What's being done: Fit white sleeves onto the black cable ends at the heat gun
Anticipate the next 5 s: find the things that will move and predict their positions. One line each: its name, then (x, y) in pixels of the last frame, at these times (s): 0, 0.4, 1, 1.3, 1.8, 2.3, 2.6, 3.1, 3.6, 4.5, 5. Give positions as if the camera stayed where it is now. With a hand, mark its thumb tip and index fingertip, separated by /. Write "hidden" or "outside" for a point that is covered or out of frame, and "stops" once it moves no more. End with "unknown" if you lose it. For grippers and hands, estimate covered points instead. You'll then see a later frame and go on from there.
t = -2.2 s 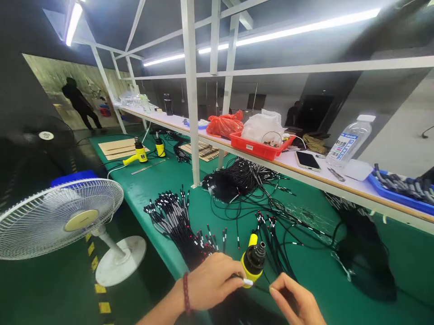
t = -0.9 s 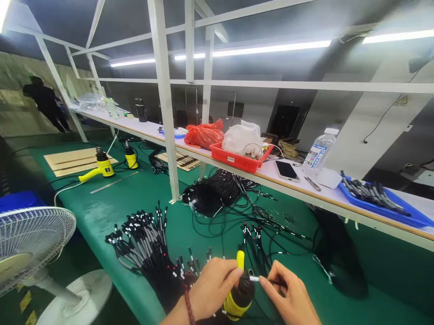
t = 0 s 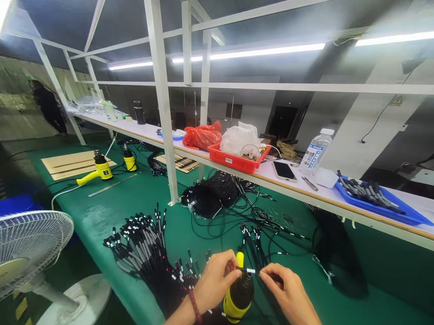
black cable with white sleeve: (251, 271) (251, 273) (250, 273) (250, 271) (251, 271) (252, 272) (250, 273) (251, 272) (277, 259) (292, 256) hidden
black cable with white sleeve: hidden hidden hidden hidden hidden hidden hidden hidden hidden (216, 309) (234, 312)
left hand: (239, 271)/(237, 274) (237, 263)/(234, 281) (237, 262)/(234, 281) (239, 268)/(238, 270) (240, 267)/(237, 272) (240, 267)/(236, 276) (238, 261)/(233, 279) (241, 266)/(236, 275) (213, 287)/(220, 279) (217, 309)/(217, 312) outside
right hand: (260, 270)/(262, 284) (261, 272)/(264, 286) (262, 272)/(262, 285) (264, 275)/(265, 284) (262, 273)/(266, 287) (261, 272)/(267, 289) (260, 271)/(267, 292) (260, 272)/(268, 290) (278, 254)/(273, 263) (292, 252)/(286, 252) (281, 289)/(273, 282)

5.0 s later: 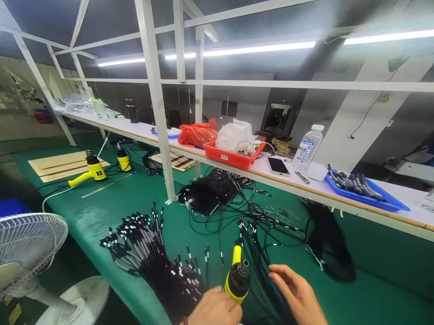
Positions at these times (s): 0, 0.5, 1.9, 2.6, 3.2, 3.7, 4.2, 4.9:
black cable with white sleeve: (232, 300) (259, 300) (248, 261) (247, 259) (247, 260) (247, 261) (247, 261) hidden
left hand: (238, 324)/(232, 322) (253, 303)/(253, 308) (235, 258)/(233, 264) (236, 256)/(235, 260) (236, 255)/(234, 262) (234, 253)/(232, 265) (234, 253)/(232, 264) (206, 292)/(210, 285)
right hand: (275, 276)/(268, 270) (269, 298)/(278, 314) (255, 260)/(262, 271) (258, 260)/(260, 269) (258, 262)/(261, 269) (258, 262)/(258, 273) (257, 262)/(258, 276) (277, 259)/(278, 254)

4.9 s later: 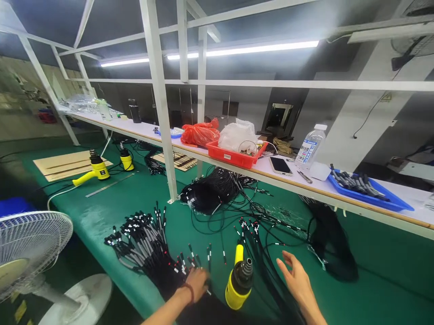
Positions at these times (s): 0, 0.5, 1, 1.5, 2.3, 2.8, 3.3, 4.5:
black cable with white sleeve: hidden hidden (198, 276) (245, 290) (252, 263) stops
left hand: (209, 290)/(213, 283) (209, 300)/(210, 299) (192, 285)/(189, 290) (247, 291)/(241, 298) (240, 254)/(235, 271) (240, 254)/(237, 263) (239, 249)/(236, 266) (238, 250)/(235, 271)
right hand: (280, 258)/(280, 254) (282, 271)/(279, 267) (297, 276)/(292, 268) unknown

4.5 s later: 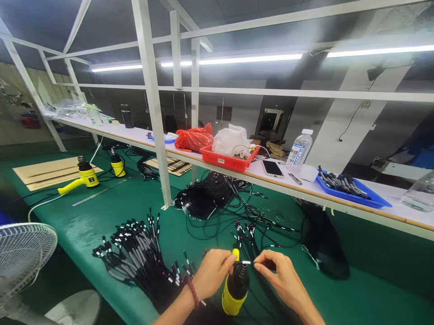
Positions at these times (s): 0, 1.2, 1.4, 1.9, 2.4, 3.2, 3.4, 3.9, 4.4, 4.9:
black cable with white sleeve: hidden hidden hidden hidden hidden (241, 291) (247, 288) (248, 271) (246, 263) (247, 262)
left hand: (234, 253)/(230, 275) (232, 251)/(229, 270) (235, 255)/(232, 264) (208, 277)/(214, 275) unknown
right hand: (257, 263)/(256, 272) (256, 261)/(257, 276) (256, 261)/(256, 271) (286, 261)/(289, 255) (285, 282)/(282, 279) (255, 299)/(247, 287) (251, 287)/(255, 304) (254, 268)/(259, 283) (253, 261)/(256, 273) (254, 261)/(253, 275)

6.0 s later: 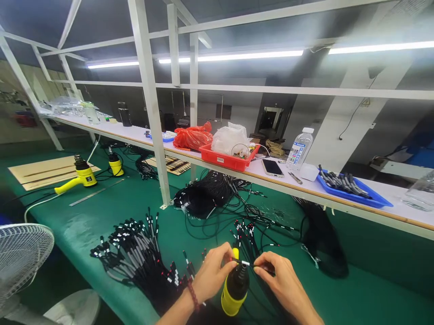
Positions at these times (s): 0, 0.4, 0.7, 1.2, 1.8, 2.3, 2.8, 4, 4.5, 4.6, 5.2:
black cable with white sleeve: (245, 264) (246, 264) (246, 263) (244, 261) (246, 264) (253, 254) hidden hidden hidden hidden hidden
black cable with white sleeve: hidden hidden hidden hidden hidden hidden hidden (187, 273) (237, 286) (242, 282) (248, 269)
left hand: (235, 261)/(233, 264) (234, 256)/(231, 273) (236, 261)/(232, 264) (235, 257)/(232, 263) (235, 255)/(232, 271) (230, 251)/(230, 257) (200, 289)/(210, 280) (180, 273)/(179, 277) (246, 286)/(238, 296) (243, 280)/(237, 292) (237, 260)/(230, 276)
right hand: (258, 266)/(255, 272) (258, 263)/(256, 274) (259, 265)/(257, 273) (255, 263)/(256, 273) (257, 262)/(259, 277) (261, 253)/(259, 259) (281, 273)/(282, 264) (293, 286)/(287, 275) unknown

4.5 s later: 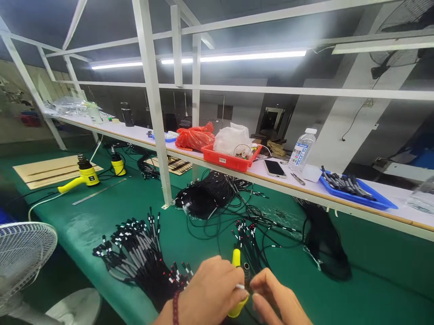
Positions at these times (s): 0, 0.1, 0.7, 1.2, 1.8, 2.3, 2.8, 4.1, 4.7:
black cable with white sleeve: (241, 287) (246, 283) (251, 270) (250, 265) stops
left hand: (249, 288)/(241, 297) (247, 281)/(240, 293) (239, 260)/(233, 277) (239, 259)/(234, 270) (238, 256)/(235, 270) (238, 261)/(237, 266) (238, 262)/(237, 265) (237, 253)/(232, 270) (238, 256)/(233, 270)

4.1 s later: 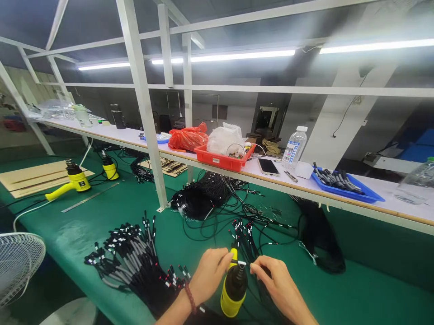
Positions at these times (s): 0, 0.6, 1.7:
left hand: (231, 253)/(227, 271) (233, 256)/(228, 271) (195, 307)/(200, 305)
right hand: (253, 262)/(255, 279) (254, 263)/(257, 280) (278, 276)/(276, 270)

